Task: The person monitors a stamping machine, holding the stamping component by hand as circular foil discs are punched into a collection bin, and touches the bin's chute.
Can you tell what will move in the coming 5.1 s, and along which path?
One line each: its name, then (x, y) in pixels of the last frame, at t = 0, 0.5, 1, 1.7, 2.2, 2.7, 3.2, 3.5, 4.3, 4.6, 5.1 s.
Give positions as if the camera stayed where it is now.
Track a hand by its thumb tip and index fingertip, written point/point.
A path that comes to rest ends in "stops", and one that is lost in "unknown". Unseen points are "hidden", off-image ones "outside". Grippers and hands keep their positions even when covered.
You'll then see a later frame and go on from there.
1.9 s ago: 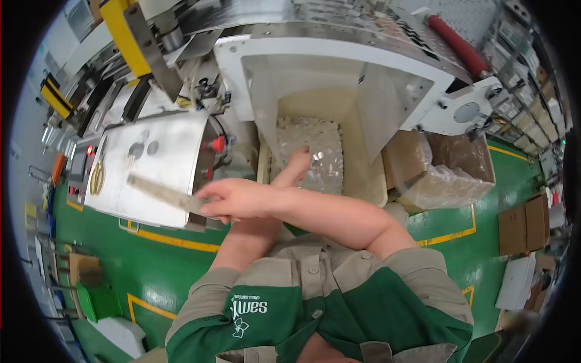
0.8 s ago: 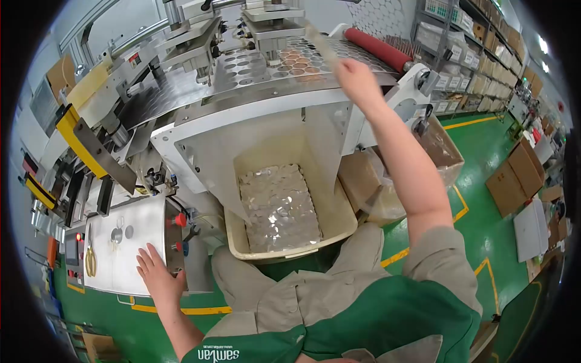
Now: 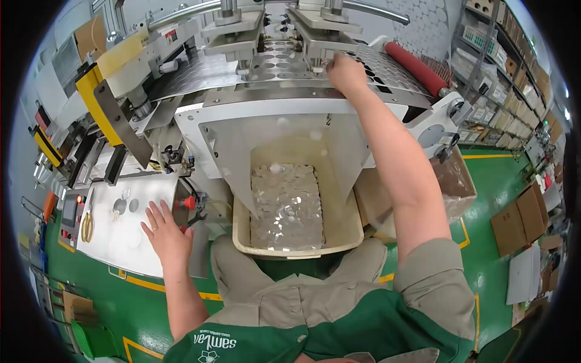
left hand: (188, 231)/(159, 201) (184, 220)/(161, 195) (172, 221)/(160, 194) (176, 225)/(161, 195) stops

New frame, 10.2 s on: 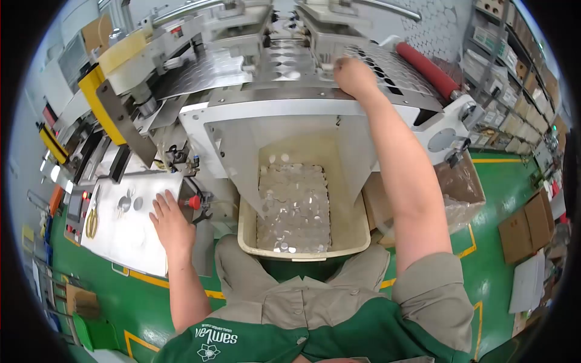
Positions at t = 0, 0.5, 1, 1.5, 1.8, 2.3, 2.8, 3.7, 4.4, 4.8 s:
left hand: (182, 225)/(165, 193) (176, 215)/(161, 195) (181, 224)/(165, 193) stops

